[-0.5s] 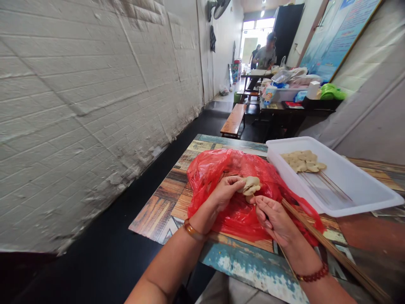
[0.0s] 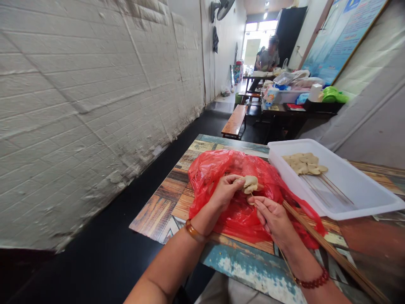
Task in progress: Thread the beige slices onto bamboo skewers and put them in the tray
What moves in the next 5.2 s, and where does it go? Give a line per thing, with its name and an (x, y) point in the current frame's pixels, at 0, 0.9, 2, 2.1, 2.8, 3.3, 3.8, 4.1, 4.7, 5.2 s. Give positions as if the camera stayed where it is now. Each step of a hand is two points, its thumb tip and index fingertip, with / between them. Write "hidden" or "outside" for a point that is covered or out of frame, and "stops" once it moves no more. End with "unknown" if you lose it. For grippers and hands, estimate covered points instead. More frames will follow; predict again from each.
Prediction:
bamboo skewer with beige slices: (251, 187) (251, 186) (247, 182) (247, 181) (243, 182) (248, 187) (246, 182) stops
left hand: (246, 181)/(248, 182) (248, 181)/(248, 184) (244, 179)/(243, 176) (244, 178)/(246, 177) (244, 180)/(246, 181) (250, 184)/(251, 185) (249, 185)/(250, 177) (249, 184)/(247, 176) (254, 186)/(249, 176) (253, 186)/(246, 174)

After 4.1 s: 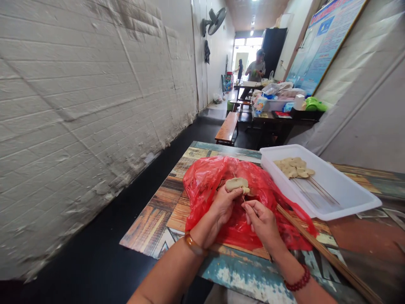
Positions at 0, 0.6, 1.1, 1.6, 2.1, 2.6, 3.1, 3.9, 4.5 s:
bamboo skewer with beige slices: (240, 186) (241, 186) (242, 186) (241, 190) (243, 191) (264, 184) (263, 187) (261, 189) (245, 199)
left hand: (245, 190)/(243, 183) (250, 192)/(245, 182) (249, 193)/(241, 181) (241, 185)/(241, 182) (244, 188)/(243, 186) (233, 178)/(233, 176) (232, 185)/(234, 185) (230, 178)/(228, 182) (231, 180)/(223, 179)
right hand: (245, 205)/(242, 209) (247, 204)/(244, 209) (248, 204)/(245, 209) (245, 207)/(242, 212) (247, 206)/(244, 212) (266, 197)/(263, 200) (269, 199)/(266, 203) (267, 201)/(262, 207) (251, 213)/(249, 222)

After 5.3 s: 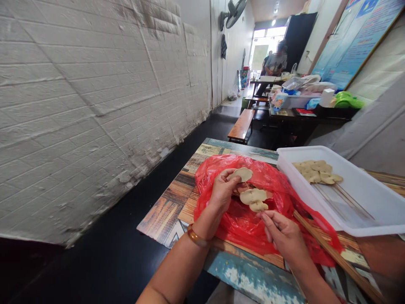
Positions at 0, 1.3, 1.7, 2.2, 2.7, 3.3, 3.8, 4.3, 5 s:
bamboo skewer with beige slices: (256, 201) (257, 199) (256, 200) (255, 199) (256, 198) (255, 198) (254, 198) (256, 196) (249, 192)
round beige slice: (243, 175) (247, 178) (246, 179) (246, 181) (248, 182) (250, 182) (249, 182) (252, 181) (245, 177)
left hand: (243, 178)/(238, 172) (246, 179)/(242, 171) (245, 180)/(241, 173) (245, 181)/(242, 174) (245, 180)/(245, 179) (248, 182)/(246, 180) (248, 182)/(245, 183) (242, 175)/(248, 177) (242, 176)/(247, 174)

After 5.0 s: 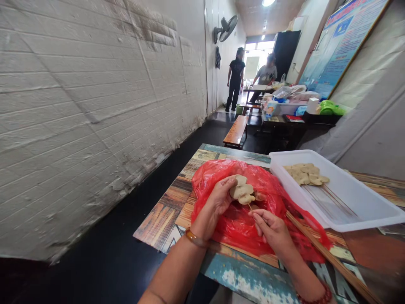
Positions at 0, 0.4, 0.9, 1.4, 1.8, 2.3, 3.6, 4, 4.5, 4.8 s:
bamboo skewer with beige slices: (244, 194) (245, 195) (246, 195) (247, 193) (250, 196) (260, 189) (268, 187) (264, 188) (263, 188) (258, 190)
round beige slice: (240, 181) (240, 181) (242, 183) (241, 180) (243, 184) (255, 178) (265, 175) (261, 177) (259, 176) (253, 179)
round beige slice: hidden hidden hidden hidden hidden hidden (242, 192) (238, 193) (237, 188) (234, 185)
left hand: (237, 180)/(242, 178) (241, 184)/(245, 182) (243, 185)/(247, 184) (243, 184)/(246, 184) (246, 187)/(249, 188) (236, 187)/(238, 188) (243, 185)/(241, 189) (239, 194)/(238, 196) (242, 190)/(238, 188) (239, 186)/(236, 180)
right hand: (254, 214)/(250, 218) (254, 214)/(250, 218) (254, 213)/(251, 219) (255, 210)/(248, 215) (255, 211)/(251, 218) (269, 208)/(262, 210) (279, 206)/(269, 207) (275, 206)/(268, 208) (273, 208)/(267, 210) (269, 211)/(264, 216)

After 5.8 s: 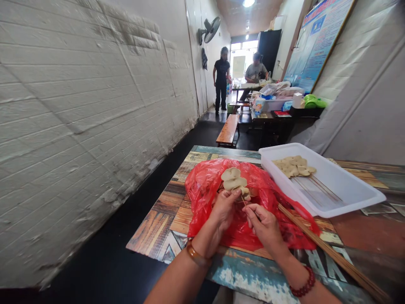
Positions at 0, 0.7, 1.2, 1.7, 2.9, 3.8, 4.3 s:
bamboo skewer with beige slices: (237, 185) (241, 184) (237, 190) (239, 191) (237, 193) (241, 188) (239, 192)

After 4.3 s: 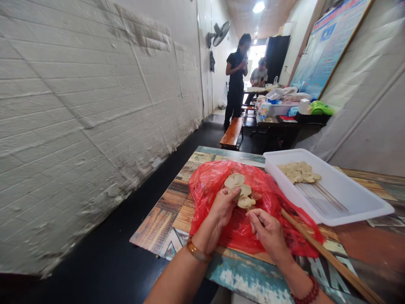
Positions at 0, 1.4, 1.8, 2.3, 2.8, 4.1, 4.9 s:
bamboo skewer with beige slices: (244, 193) (242, 199) (246, 199) (245, 202) (241, 206) (243, 204) (243, 203)
round beige slice: (235, 181) (236, 185) (239, 186) (237, 191) (233, 196) (236, 194) (236, 192)
left hand: (240, 189)/(244, 188) (234, 186)/(236, 188) (234, 185)/(234, 181) (225, 181)/(224, 179) (222, 180)/(218, 176) (227, 184)/(224, 176) (228, 184)/(222, 174)
right hand: (250, 215)/(247, 220) (249, 216)/(246, 221) (253, 212)/(251, 218) (256, 220)/(254, 227) (254, 222)/(254, 234) (254, 221)/(253, 230) (254, 219)/(253, 227)

